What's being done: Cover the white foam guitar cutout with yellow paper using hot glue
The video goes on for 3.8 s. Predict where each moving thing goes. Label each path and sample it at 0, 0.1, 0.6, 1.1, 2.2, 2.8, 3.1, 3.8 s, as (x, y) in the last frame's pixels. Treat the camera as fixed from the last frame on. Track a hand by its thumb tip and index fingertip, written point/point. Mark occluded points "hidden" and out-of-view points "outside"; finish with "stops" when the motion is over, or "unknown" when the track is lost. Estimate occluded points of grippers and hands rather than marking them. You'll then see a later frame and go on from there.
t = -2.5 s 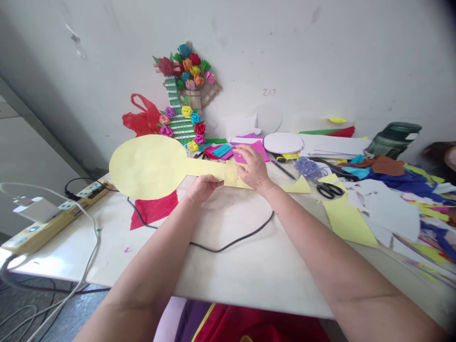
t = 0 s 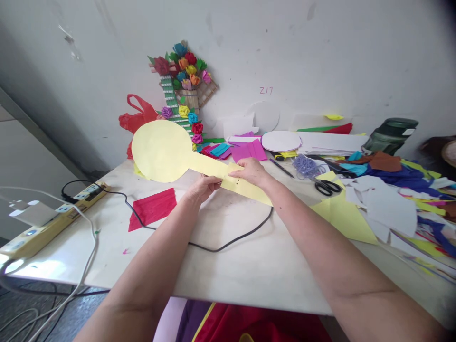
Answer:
white foam guitar cutout with yellow paper: (185, 158) (185, 158) (185, 158) (192, 156) (191, 151) (189, 149) stops
left hand: (222, 181)/(221, 170) (221, 180)/(220, 170) (222, 180)/(220, 169) (225, 174)/(227, 171) (220, 169)/(227, 174) (222, 171)/(226, 172) (219, 168)/(225, 172) (216, 166)/(217, 164)
right hand: (230, 174)/(242, 174) (230, 175)/(242, 174) (230, 174)/(241, 174) (230, 173)/(239, 173) (231, 172)/(241, 172) (235, 165)/(241, 172) (234, 170)/(239, 173) (235, 155)/(234, 168)

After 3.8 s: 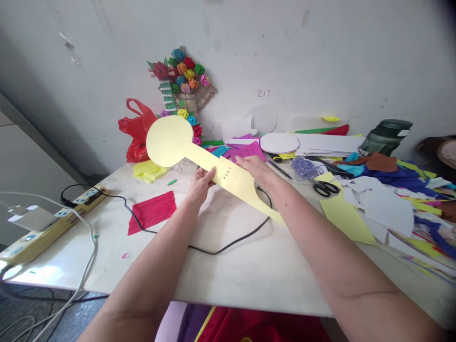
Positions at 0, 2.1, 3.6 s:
white foam guitar cutout with yellow paper: (190, 150) (237, 148) (216, 158)
left hand: (215, 169)/(216, 167) (205, 162)/(217, 158) (197, 161)/(201, 158)
right hand: (234, 158)/(233, 170) (262, 157)/(267, 156) (244, 174)/(244, 173)

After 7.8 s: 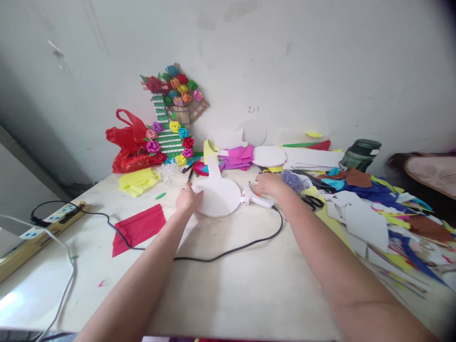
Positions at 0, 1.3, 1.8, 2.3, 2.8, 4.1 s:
left hand: (203, 191)/(191, 185) (213, 200)/(201, 183) (206, 201)/(199, 188) (179, 206)/(178, 201) (181, 193)/(171, 185) (230, 186)/(224, 176)
right hand: (256, 188)/(258, 185) (266, 193)/(257, 181) (255, 190)/(254, 180) (217, 220)/(215, 199) (217, 219)/(215, 199) (227, 189)/(223, 190)

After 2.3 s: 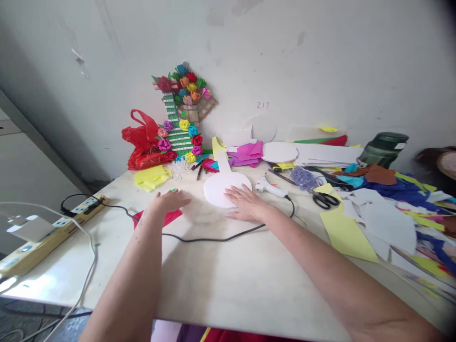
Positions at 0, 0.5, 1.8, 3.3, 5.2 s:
thin translucent glue stick: hidden hidden (238, 181) (248, 176) hidden
left hand: (189, 201)/(188, 196) (191, 188)/(182, 181) (240, 181)/(233, 172) (241, 182)/(239, 178) (248, 185)/(248, 181)
right hand: (227, 215)/(224, 194) (226, 214)/(224, 195) (236, 185)/(233, 185) (258, 170)/(257, 172) (303, 173)/(304, 172)

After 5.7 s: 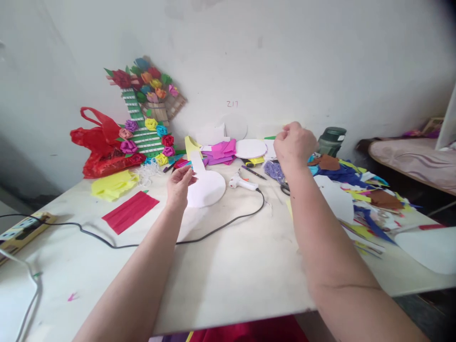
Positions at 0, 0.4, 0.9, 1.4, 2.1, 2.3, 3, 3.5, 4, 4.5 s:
thin translucent glue stick: hidden (213, 160) (204, 191) (203, 196) stops
left hand: (194, 169)/(192, 168) (196, 168)/(197, 167) (192, 195)/(192, 196) (189, 199)/(189, 201) (187, 200)/(187, 201) (187, 201)/(188, 201) (190, 200)/(195, 200) (190, 200)/(195, 202) (188, 201)/(195, 202) (190, 208)/(195, 203)
right hand: (285, 131)/(285, 130) (234, 159)/(228, 157) (217, 187)/(215, 188) (218, 192)/(215, 193) (218, 194)/(215, 195) (219, 194)/(215, 195) (218, 194)/(215, 196) (218, 198)/(217, 198) stops

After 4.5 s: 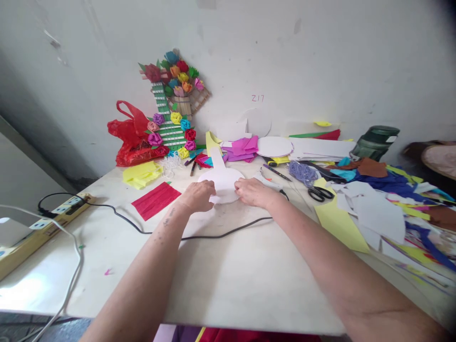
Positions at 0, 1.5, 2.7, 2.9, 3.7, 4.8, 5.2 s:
white foam guitar cutout with yellow paper: (221, 180) (219, 178) (216, 177) (217, 177) (217, 177) (218, 169) (225, 165)
thin translucent glue stick: (224, 193) hidden hidden hidden (221, 214) stops
left hand: (211, 202)/(215, 198) (213, 192)/(209, 181) (223, 201)/(226, 190) (222, 201)/(226, 190) (210, 186)/(199, 178) (206, 175)/(204, 173) (218, 183)/(216, 173)
right hand: (243, 195)/(240, 196) (239, 188)/(236, 192) (238, 184)/(236, 185) (242, 178)/(241, 180) (230, 196)/(237, 191) (230, 182)/(230, 175) (231, 176)/(237, 159)

